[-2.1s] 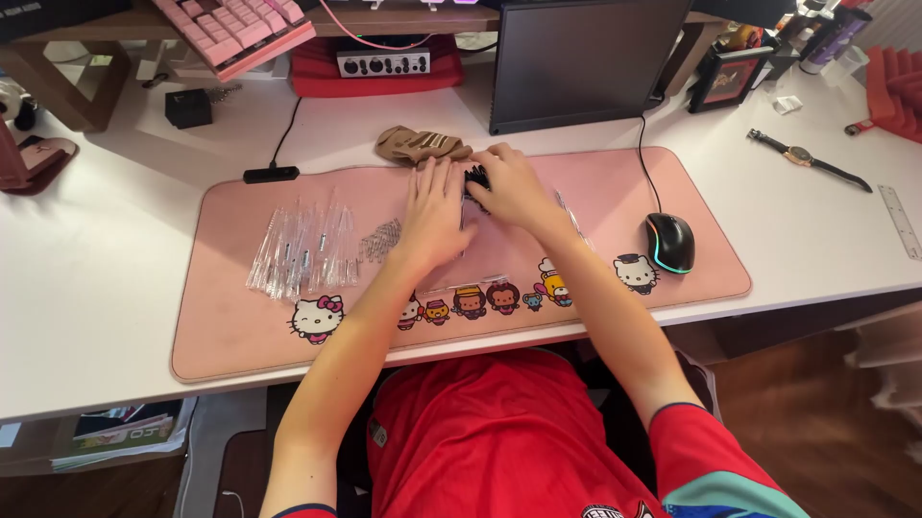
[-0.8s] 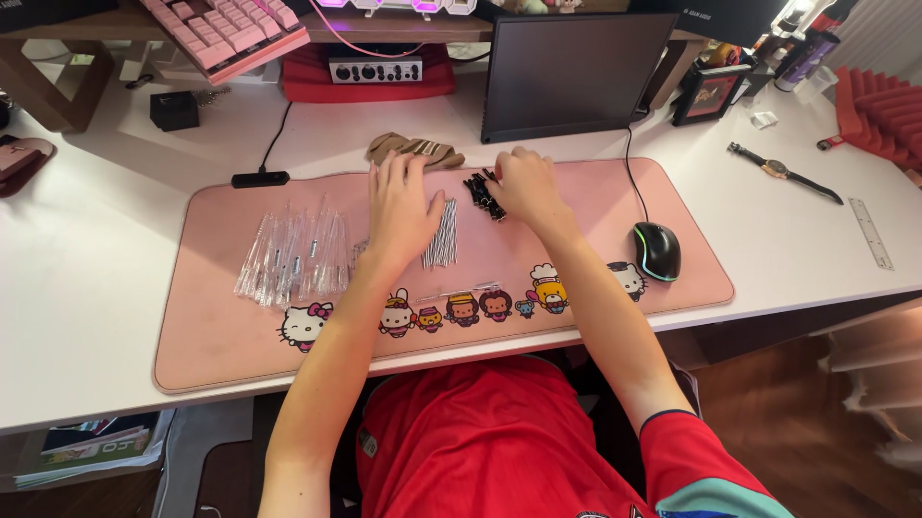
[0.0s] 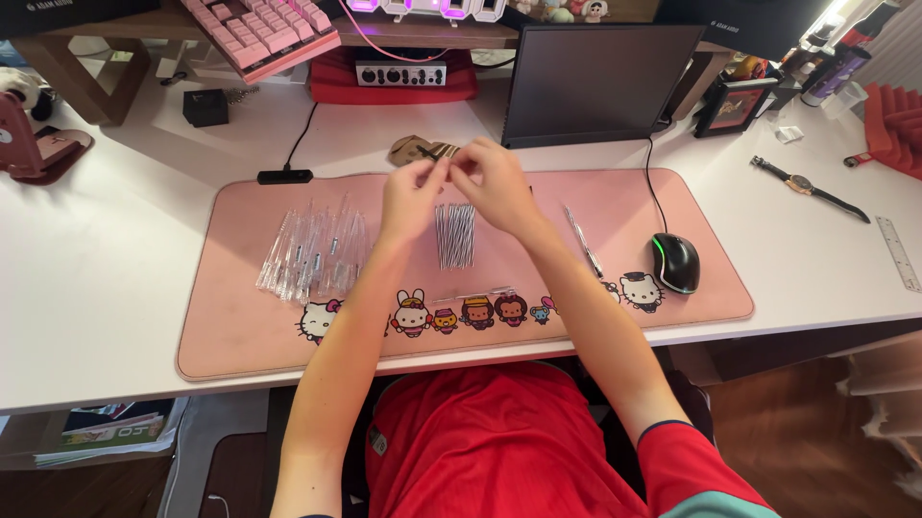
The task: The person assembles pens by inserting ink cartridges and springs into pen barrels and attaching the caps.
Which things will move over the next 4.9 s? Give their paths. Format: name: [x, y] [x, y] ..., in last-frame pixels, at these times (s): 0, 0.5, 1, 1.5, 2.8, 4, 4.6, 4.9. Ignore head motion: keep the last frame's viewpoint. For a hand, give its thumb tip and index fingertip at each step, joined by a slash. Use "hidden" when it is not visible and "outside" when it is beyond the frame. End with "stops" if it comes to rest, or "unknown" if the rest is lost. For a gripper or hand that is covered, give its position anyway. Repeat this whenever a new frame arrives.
black pen cap: hidden [395, 139] [434, 148] [431, 153] [440, 165] [428, 156] [418, 140] [423, 143]
left hand: [449, 157]/[455, 172] [401, 154]/[418, 165] [432, 161]/[431, 160] [435, 160]/[436, 162] [436, 168]/[436, 164] [428, 150]/[422, 144] [416, 145]/[420, 139] [435, 154]/[418, 143]
right hand: [449, 169]/[452, 168] [431, 168]/[429, 160] [447, 141]/[444, 140] [435, 142]/[432, 155] [444, 144]/[446, 160] [434, 167]/[440, 167] [449, 145]/[450, 148] [441, 161]/[437, 161]

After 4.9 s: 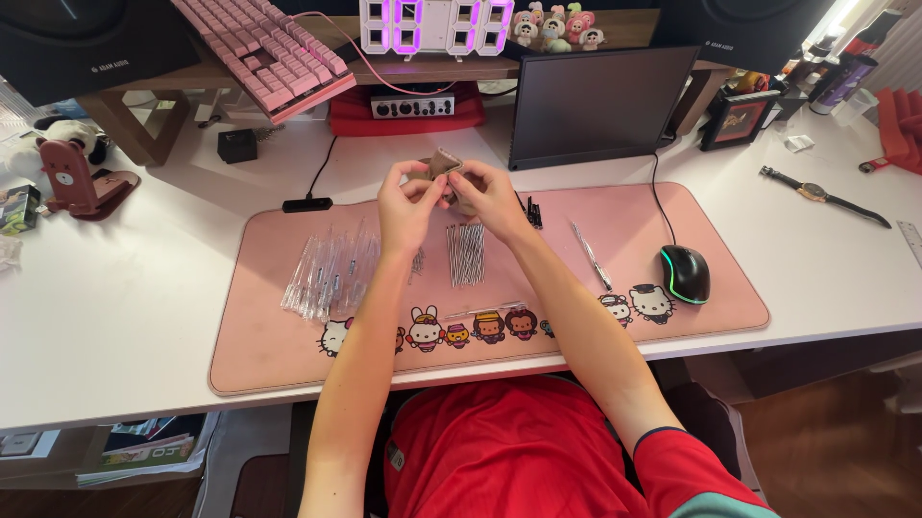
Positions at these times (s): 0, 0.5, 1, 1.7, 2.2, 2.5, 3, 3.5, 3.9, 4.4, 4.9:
black pen cap: [434, 167] [443, 172] [452, 177] [451, 179] [453, 177] [454, 179] [451, 177] [452, 179] [449, 176] [447, 169] [404, 149]
left hand: [445, 176]/[428, 166] [455, 191]/[450, 184] [450, 182]/[442, 186] [455, 190]/[443, 189] [450, 182]/[442, 195] [452, 182]/[451, 195] [451, 180]/[447, 192] [458, 186]/[449, 193] [454, 181]/[448, 207] [443, 175]/[441, 200] [398, 160]/[415, 186]
right hand: [450, 182]/[447, 182] [460, 167]/[450, 175] [463, 161]/[452, 165] [461, 161]/[453, 170] [463, 161]/[454, 168] [465, 161]/[456, 168] [461, 162]/[454, 169] [463, 165]/[456, 172] [463, 166]/[456, 175] [455, 164]/[456, 181] [442, 132]/[448, 130]

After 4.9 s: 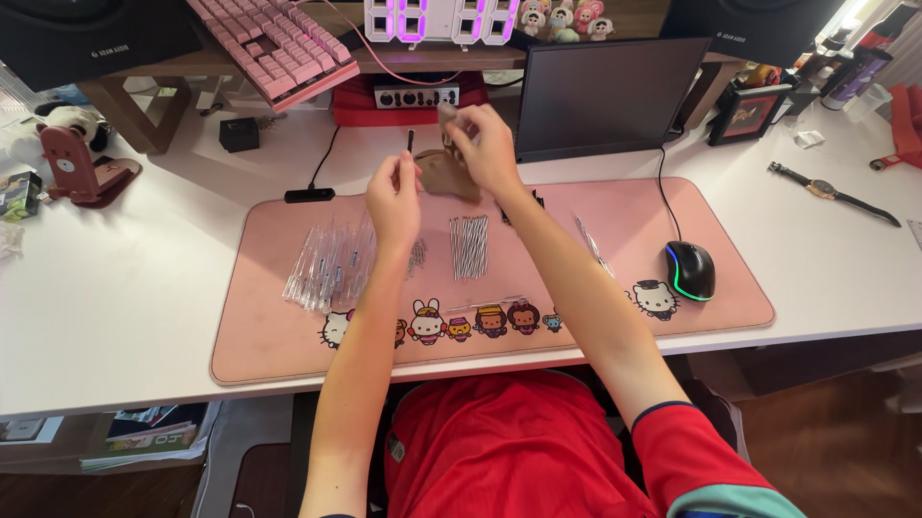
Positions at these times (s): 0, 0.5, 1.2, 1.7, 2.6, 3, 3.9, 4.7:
black pen cap: [411, 142] [441, 154] [525, 156] [516, 164] [519, 159] [513, 162] [498, 172] [488, 175]
clear pen barrel with ink cartridge: [484, 305] [484, 305] [484, 305] [490, 296] [487, 215] [491, 206] [484, 206] [475, 211]
left hand: [404, 153]/[421, 180] [434, 162]/[439, 185] [522, 310]/[506, 285] [524, 290]/[515, 286] [500, 204]/[499, 197] [498, 202]/[496, 197] [492, 196]/[491, 192] [488, 188]/[487, 186]
right hand: [449, 125]/[455, 123] [442, 179]/[442, 168] [533, 148]/[533, 146] [529, 149]/[531, 143] [530, 149]/[528, 139] [520, 156]/[519, 144] [502, 168]/[499, 157] [490, 176]/[484, 168]

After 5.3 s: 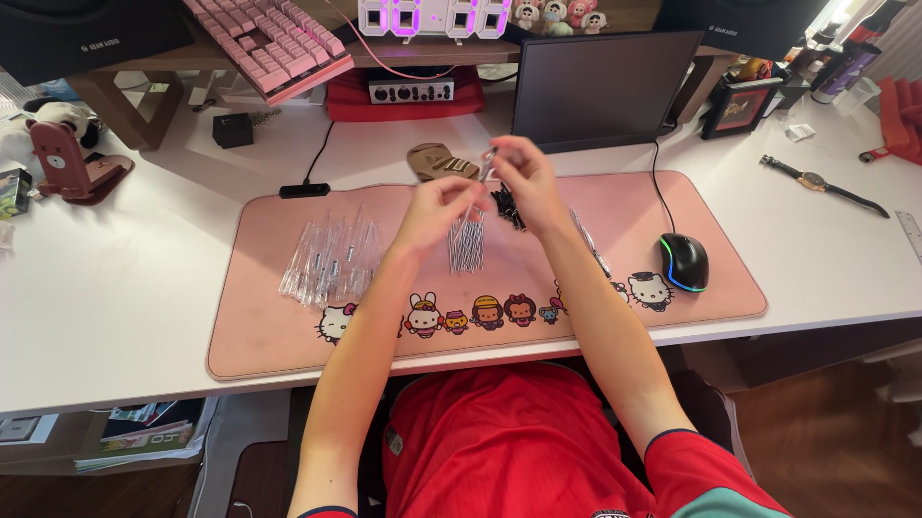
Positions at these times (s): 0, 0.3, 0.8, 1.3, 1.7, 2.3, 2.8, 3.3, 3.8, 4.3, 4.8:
black pen cap: [490, 155] [492, 147] [495, 146] [498, 144] [499, 150] [520, 150] [488, 184] [441, 228] [440, 157] [408, 148] [445, 159]
clear pen barrel with ink cartridge: [475, 191] [477, 180] [479, 181] [478, 181] [479, 182] [477, 161] [447, 168] [466, 190] [480, 153] [455, 166] [446, 201]
left hand: [485, 187]/[488, 185] [482, 190]/[486, 189] [484, 192]/[486, 190] [482, 191]/[482, 191] [484, 193]/[485, 191] [387, 146]/[457, 160] [445, 162]/[454, 161] [467, 175]/[473, 198] [430, 152]/[447, 149] [417, 151]/[422, 146] [441, 165]/[439, 143]
right hand: [490, 157]/[489, 138] [486, 159]/[494, 124] [484, 163]/[494, 131] [484, 163]/[497, 129] [487, 161]/[495, 133] [501, 149]/[517, 126] [480, 159]/[467, 160] [475, 170]/[471, 171] [509, 150]/[506, 152] [514, 154]/[481, 157] [539, 134]/[500, 151]

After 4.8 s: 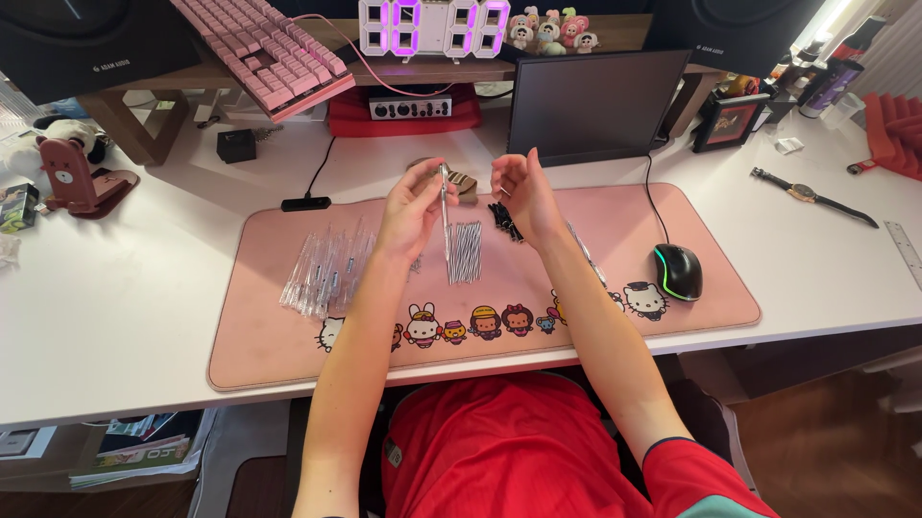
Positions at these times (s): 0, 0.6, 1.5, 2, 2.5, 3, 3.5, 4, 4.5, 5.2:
black pen cap: [444, 173] [440, 181] [486, 189] [509, 164] [448, 244] [438, 218] [451, 180] [483, 193] hidden hidden
clear pen barrel with ink cartridge: [445, 213] [448, 217] [459, 215] [476, 173] [443, 201] [465, 198] [484, 170] [502, 156] [512, 144] [589, 244]
left hand: [439, 178]/[438, 157] [438, 180]/[437, 159] [455, 187]/[474, 194] [443, 183]/[450, 172] [439, 176]/[451, 175] [446, 181]/[469, 191] [417, 163]/[449, 174] [475, 211]/[477, 192] [485, 225]/[492, 221] [454, 193]/[462, 197]
right hand: [535, 148]/[497, 164] [535, 148]/[497, 166] [491, 171]/[486, 176] [525, 153]/[517, 159] [497, 168]/[474, 182] [500, 166]/[492, 170] [530, 151]/[519, 155] [496, 168]/[487, 165] [528, 164]/[531, 157] [584, 249]/[596, 240]

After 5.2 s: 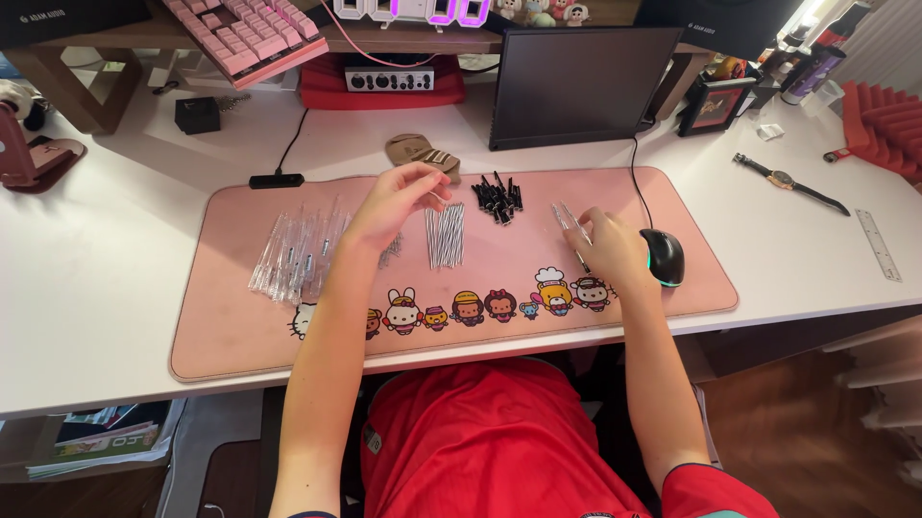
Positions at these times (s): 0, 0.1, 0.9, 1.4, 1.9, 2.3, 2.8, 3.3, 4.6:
clear pen barrel: hidden hidden hidden hidden [265, 250] [268, 247] [245, 212] [432, 131] [453, 142]
left hand: [440, 174]/[448, 179] [435, 172]/[443, 175] [309, 134]/[321, 152] [268, 231]/[262, 243] [264, 265]/[250, 268] [266, 268]/[261, 276] [238, 231]/[220, 237] [429, 161]/[432, 153] [443, 178]/[425, 161]
right hand: [571, 234]/[583, 225] [570, 237]/[582, 226] [417, 178]/[423, 156] [458, 122]/[452, 124] [466, 134]/[454, 137] [465, 137]/[455, 138] [465, 138]/[456, 140] [460, 135]/[454, 135] [440, 146]/[442, 157]

